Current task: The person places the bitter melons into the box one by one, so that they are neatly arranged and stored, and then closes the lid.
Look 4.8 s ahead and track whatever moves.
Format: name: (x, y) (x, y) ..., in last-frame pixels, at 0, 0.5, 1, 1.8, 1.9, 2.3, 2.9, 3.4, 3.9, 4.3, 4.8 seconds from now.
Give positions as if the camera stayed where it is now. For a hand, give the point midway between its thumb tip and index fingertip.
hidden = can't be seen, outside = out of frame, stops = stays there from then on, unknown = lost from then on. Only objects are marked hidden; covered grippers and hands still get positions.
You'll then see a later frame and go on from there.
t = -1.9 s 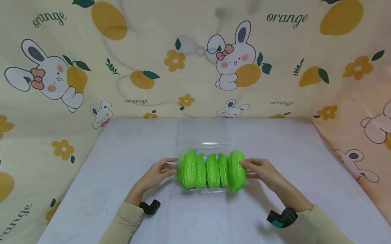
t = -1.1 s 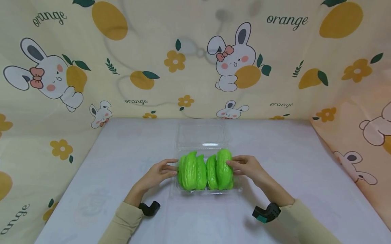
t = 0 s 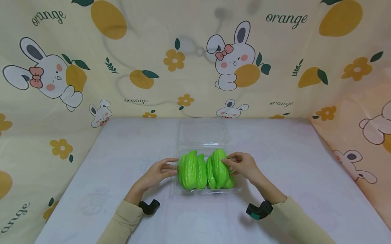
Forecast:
left hand: (182, 165) (177, 155) (177, 145) (181, 140) stops
right hand: (228, 159) (239, 152) (239, 143) (234, 142) stops

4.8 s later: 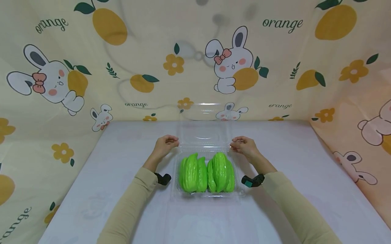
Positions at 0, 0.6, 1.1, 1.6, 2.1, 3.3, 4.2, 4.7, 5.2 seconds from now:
left hand: (183, 141) (182, 143) (182, 143) (182, 143) (182, 138) (181, 131) (180, 137) (180, 140) (179, 142)
right hand: (235, 143) (235, 144) (236, 143) (238, 133) (239, 134) (241, 136) (244, 137) (245, 137) (247, 139)

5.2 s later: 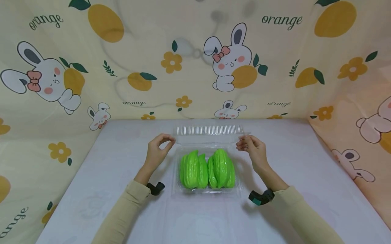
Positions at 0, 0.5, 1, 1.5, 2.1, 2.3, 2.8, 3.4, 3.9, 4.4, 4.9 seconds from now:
left hand: (177, 141) (179, 141) (176, 140) (177, 141) (178, 143) (179, 144) (179, 148) (179, 152) (179, 154) (180, 157) (180, 160)
right hand: (245, 138) (245, 138) (246, 140) (248, 144) (249, 149) (249, 150) (249, 154) (248, 159) (247, 163) (248, 169) (249, 173)

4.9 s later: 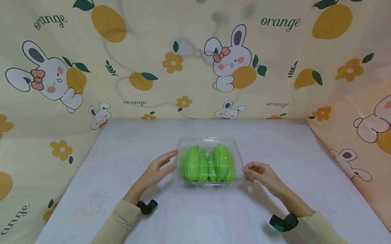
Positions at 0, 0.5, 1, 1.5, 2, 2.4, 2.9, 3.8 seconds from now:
left hand: (181, 158) (181, 163) (182, 166) (180, 167) (180, 170) (183, 181) stops
right hand: (248, 172) (247, 177) (247, 180) (247, 182) (245, 185) (242, 182) stops

